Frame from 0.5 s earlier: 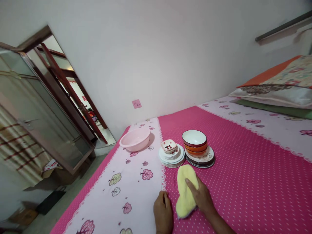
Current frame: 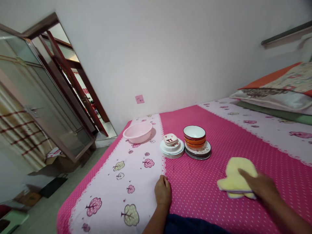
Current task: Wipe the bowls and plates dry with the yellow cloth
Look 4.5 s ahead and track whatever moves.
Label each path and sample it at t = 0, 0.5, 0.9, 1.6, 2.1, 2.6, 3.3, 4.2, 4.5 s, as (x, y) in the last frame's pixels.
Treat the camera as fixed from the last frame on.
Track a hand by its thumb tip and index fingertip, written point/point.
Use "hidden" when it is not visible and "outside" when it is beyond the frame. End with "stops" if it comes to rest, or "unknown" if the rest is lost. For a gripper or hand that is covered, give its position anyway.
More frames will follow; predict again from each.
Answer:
yellow cloth: (239, 177) (209, 192) (199, 182) (197, 189) (200, 190) (184, 193) (188, 194) (189, 193) (192, 191)
left hand: (164, 179)/(168, 182) (164, 178)/(167, 181) (165, 178)/(168, 181) (165, 179)/(168, 182) (167, 178)/(168, 181) (150, 180)/(153, 182) (162, 190)/(153, 177) (153, 188)/(156, 189) (178, 204)/(171, 191)
right hand: (237, 169)/(242, 176) (210, 170)/(211, 172) (202, 160)/(199, 159) (191, 215)/(186, 204) (183, 191)/(181, 184) (166, 200)/(165, 188) (210, 190)/(212, 187) (218, 187)/(219, 183) (219, 187)/(220, 183)

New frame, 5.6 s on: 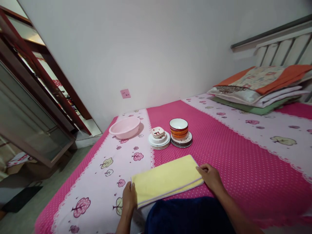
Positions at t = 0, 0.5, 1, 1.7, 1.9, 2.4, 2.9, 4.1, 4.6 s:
yellow cloth: (167, 179) (166, 180) (169, 178) (175, 174) (175, 175) (183, 173) (188, 171) (188, 173) (175, 157)
left hand: (133, 182)/(134, 188) (138, 181)/(136, 187) (148, 173)/(146, 176) (160, 171)/(156, 171) (165, 172)/(162, 174) (165, 169)/(163, 176) (180, 162)/(182, 165) (181, 159)/(179, 159) (174, 154)/(167, 153)
right hand: (198, 167)/(200, 170) (195, 169)/(196, 168) (188, 172)/(187, 168) (184, 170)/(181, 160) (187, 170)/(185, 160) (167, 171)/(165, 164) (189, 168)/(187, 160) (195, 166)/(194, 167) (197, 167)/(195, 167)

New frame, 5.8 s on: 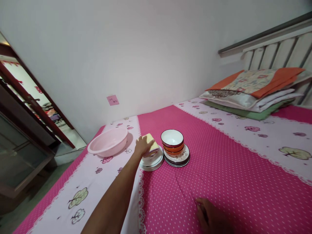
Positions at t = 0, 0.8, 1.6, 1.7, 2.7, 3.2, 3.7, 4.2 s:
left hand: (152, 139)/(149, 137) (199, 222)/(192, 199) unknown
right hand: (200, 206)/(196, 202) (201, 206)/(198, 203) (202, 206)/(199, 202) (202, 206)/(199, 202) (205, 205)/(201, 195) outside/(223, 225) (213, 224)/(207, 231) (192, 191)/(193, 167)

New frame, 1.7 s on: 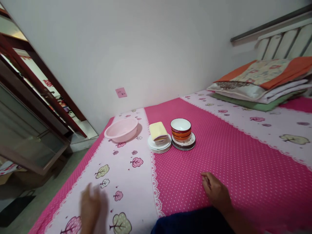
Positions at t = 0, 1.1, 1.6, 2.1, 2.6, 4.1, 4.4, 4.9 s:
right hand: (204, 178)/(202, 175) (207, 177)/(204, 170) (226, 207)/(221, 190) (213, 187)/(208, 193) (198, 163)/(199, 145) (185, 170)/(182, 171) (185, 171)/(182, 171) unknown

